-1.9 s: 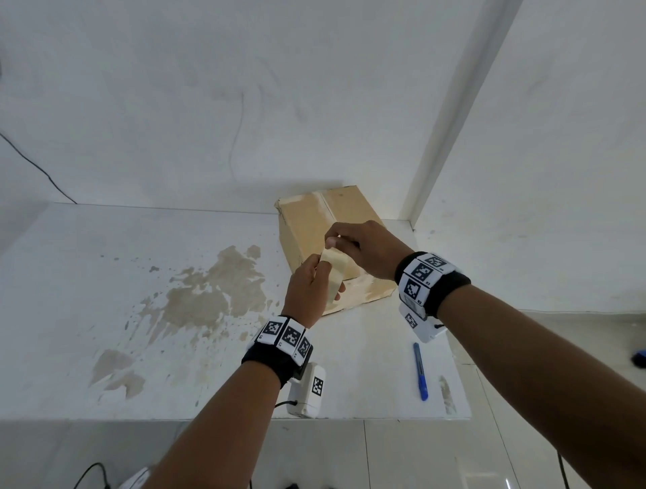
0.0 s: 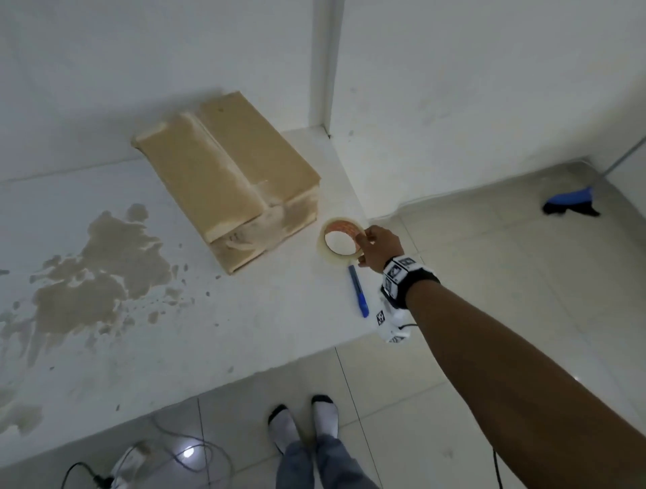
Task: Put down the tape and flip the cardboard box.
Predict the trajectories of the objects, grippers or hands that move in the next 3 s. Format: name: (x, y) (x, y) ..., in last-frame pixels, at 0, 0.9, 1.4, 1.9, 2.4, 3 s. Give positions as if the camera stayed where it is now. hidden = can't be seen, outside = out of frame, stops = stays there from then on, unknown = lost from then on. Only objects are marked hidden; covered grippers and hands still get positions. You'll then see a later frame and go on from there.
brown cardboard box: (232, 179) (232, 179) (238, 178) (217, 173) (230, 175) (234, 161)

